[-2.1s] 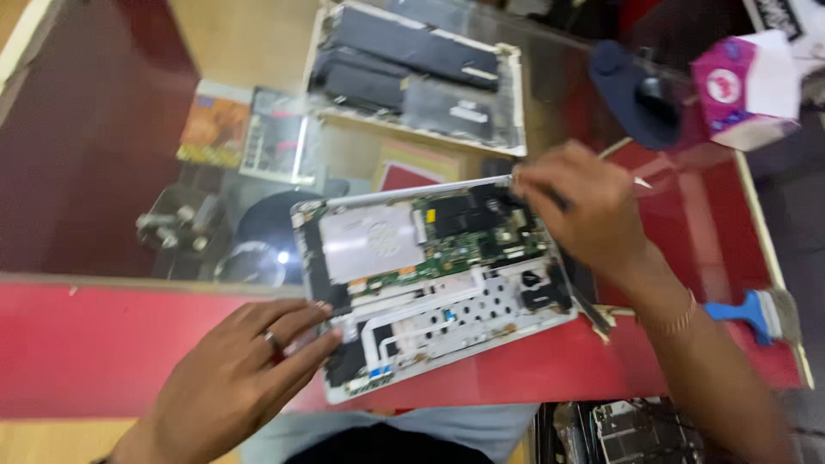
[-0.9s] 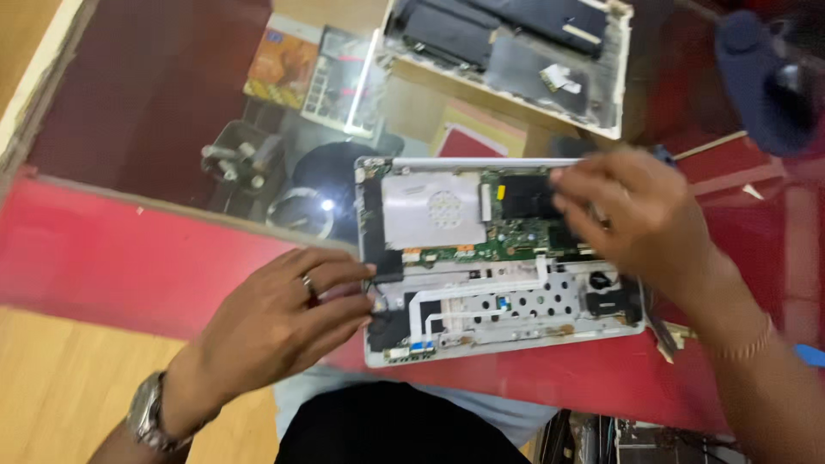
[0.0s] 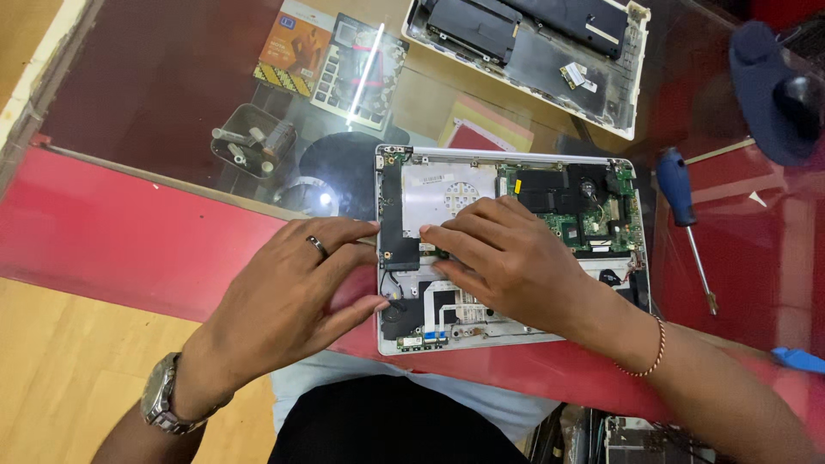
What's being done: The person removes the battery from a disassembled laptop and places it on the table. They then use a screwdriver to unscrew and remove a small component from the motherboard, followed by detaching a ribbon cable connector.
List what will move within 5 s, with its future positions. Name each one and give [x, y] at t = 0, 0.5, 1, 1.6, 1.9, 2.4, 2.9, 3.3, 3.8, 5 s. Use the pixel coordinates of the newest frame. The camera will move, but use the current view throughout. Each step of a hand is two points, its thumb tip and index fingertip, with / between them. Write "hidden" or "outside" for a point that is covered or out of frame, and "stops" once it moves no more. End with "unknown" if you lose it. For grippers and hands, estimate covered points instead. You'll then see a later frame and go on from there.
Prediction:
left hand: [385, 305]/[380, 259] [380, 288]/[382, 252] [430, 265]/[427, 249] [441, 278]/[436, 263] [440, 281]/[431, 264] [443, 290]/[445, 261] [442, 294]/[450, 263] [439, 308]/[445, 278] [442, 296]/[455, 260] [439, 300]/[443, 291]
right hand: [431, 265]/[424, 235] [463, 241]/[463, 228] [453, 262]/[458, 252] [453, 259]/[458, 251] [454, 256]/[461, 253] [455, 255]/[460, 249] [457, 252]/[464, 251] [460, 253]/[465, 252] [457, 258]/[460, 249] [459, 256]/[464, 255]

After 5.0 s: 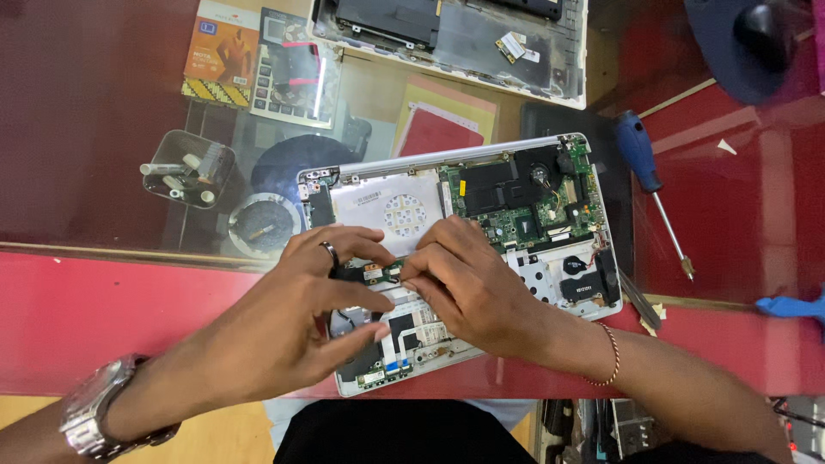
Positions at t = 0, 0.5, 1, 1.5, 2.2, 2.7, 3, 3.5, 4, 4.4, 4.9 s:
opened silver laptop with exposed motherboard: [459, 260] [459, 260] [459, 260] [459, 260] [455, 259] [442, 250] [416, 266] [403, 271] stops
flat metal knife-like pry tool: [639, 303] [639, 303] [639, 303] [639, 303] [639, 303] [639, 303] [639, 303] [639, 303] [631, 269] [623, 253] [622, 251]
left hand: [386, 333]/[392, 319] [388, 312]/[397, 292] [387, 318]/[404, 297] [386, 306]/[394, 287] [432, 277]/[416, 258] [408, 276]/[398, 248] [369, 292]/[369, 251] [497, 303]/[504, 267] [580, 291]/[600, 252] [576, 285]/[586, 253] [585, 306]/[613, 264]
right hand: [406, 277]/[411, 275] [402, 282]/[404, 274] [402, 279]/[410, 277] [453, 257]/[455, 240] [613, 286]/[634, 264] [603, 310]/[623, 276] [591, 343]/[607, 307] [605, 284]/[602, 268] [610, 278]/[629, 250] [623, 258]/[633, 266] [615, 255]/[629, 254]

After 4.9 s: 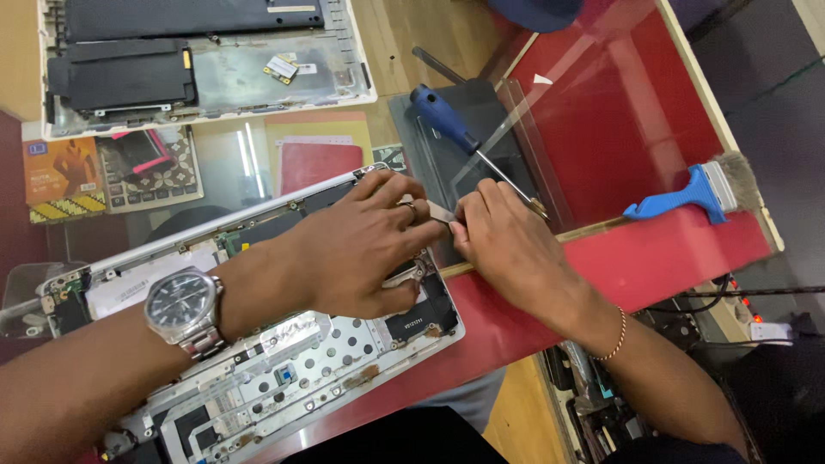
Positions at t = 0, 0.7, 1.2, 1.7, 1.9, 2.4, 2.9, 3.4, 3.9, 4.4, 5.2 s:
flat metal knife-like pry tool: [454, 220] [508, 286] [475, 264] [439, 242] [548, 200] [539, 196] [544, 207] [531, 186] [530, 183] [532, 189] [531, 191]
left hand: [416, 294]/[433, 240] [386, 268]/[403, 215] [378, 277]/[391, 226] [389, 284]/[399, 266] [394, 276]/[404, 264] [392, 269]/[403, 259] [391, 271]/[405, 264] [389, 267]/[393, 260] [390, 269]/[398, 264] [391, 272]/[407, 270] [379, 278]/[415, 276]
right hand: [456, 224]/[466, 219] [478, 381]/[512, 289] [594, 345]/[597, 332] [455, 251]/[455, 240] [432, 260]/[448, 240] [417, 262]/[444, 242] [421, 257]/[447, 246] [418, 254]/[445, 244] [416, 252]/[442, 237] [419, 250]/[445, 243] [425, 249]/[443, 244]

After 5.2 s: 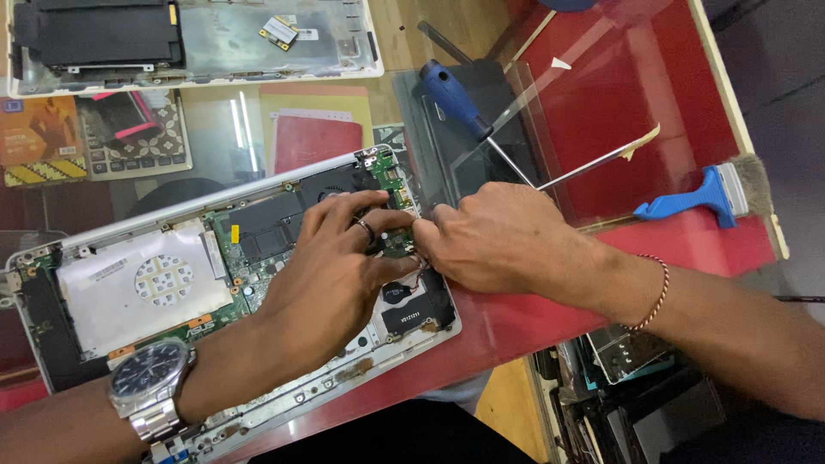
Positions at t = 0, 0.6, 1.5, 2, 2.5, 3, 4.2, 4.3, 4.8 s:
flat metal knife-like pry tool: [545, 186] [540, 213] [563, 216] [567, 226] [566, 233] [558, 219] [469, 204] [471, 188] [455, 156]
blue-handled screwdriver: [486, 135] [486, 135] [499, 127] [535, 112] stops
left hand: [380, 270]/[419, 270] [395, 266]/[414, 258] [396, 269]/[417, 267] [397, 270]/[417, 265] [398, 270]/[416, 266] [399, 269]/[416, 268] [361, 282]/[367, 218] [364, 282]/[365, 212] [368, 282]/[362, 185]
right hand: [429, 241]/[449, 236] [447, 242]/[458, 223] [436, 252]/[446, 241] [436, 248]/[427, 238] [439, 245]/[425, 240] [435, 244]/[422, 243] [471, 217]/[465, 203] [475, 203]/[470, 188] [453, 165]/[453, 142]

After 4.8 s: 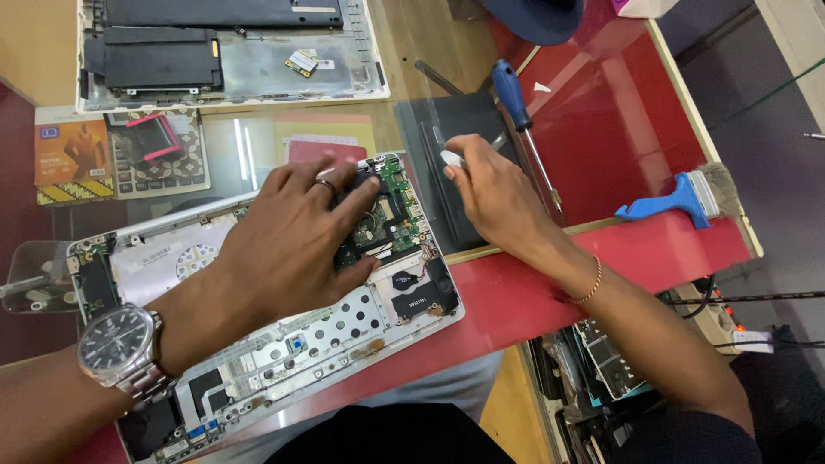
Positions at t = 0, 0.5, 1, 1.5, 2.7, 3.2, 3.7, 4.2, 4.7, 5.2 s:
opened silver laptop with exposed motherboard: [271, 302] [271, 302] [271, 302] [271, 302] [271, 302] [271, 302] [271, 302] [284, 311] [291, 299] [282, 292]
flat metal knife-like pry tool: [454, 160] [443, 171] [425, 192] stops
left hand: [380, 268]/[375, 183] [391, 265]/[374, 163] [390, 269]/[376, 157] [391, 274]/[381, 156] [393, 273]/[378, 149] [258, 220]/[240, 132] [168, 245]/[168, 180] [115, 329]/[92, 254] [133, 401]/[60, 300] [143, 384]/[75, 295]
right hand: [452, 168]/[451, 149] [443, 173]/[439, 154] [429, 256]/[427, 242] [419, 250]/[422, 247] [416, 260]/[412, 238] [418, 268]/[411, 253] [400, 204]/[389, 168] [362, 265]/[340, 222] [365, 269]/[330, 226] [329, 289]/[309, 237]

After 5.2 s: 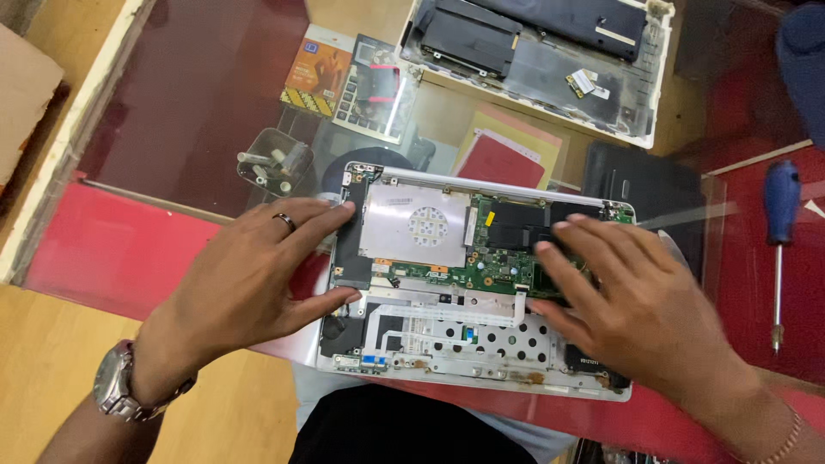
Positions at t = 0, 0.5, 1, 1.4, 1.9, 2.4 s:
left hand: [356, 299]/[352, 206] [344, 306]/[327, 201] [347, 304]/[326, 234] [345, 302]/[325, 242] [316, 298]/[317, 214] [276, 224]/[295, 192]
right hand: [528, 305]/[541, 251] [412, 289]/[420, 256] [420, 278]/[429, 257] [419, 278]/[426, 255] [679, 231]/[688, 210] [780, 222]/[822, 225]

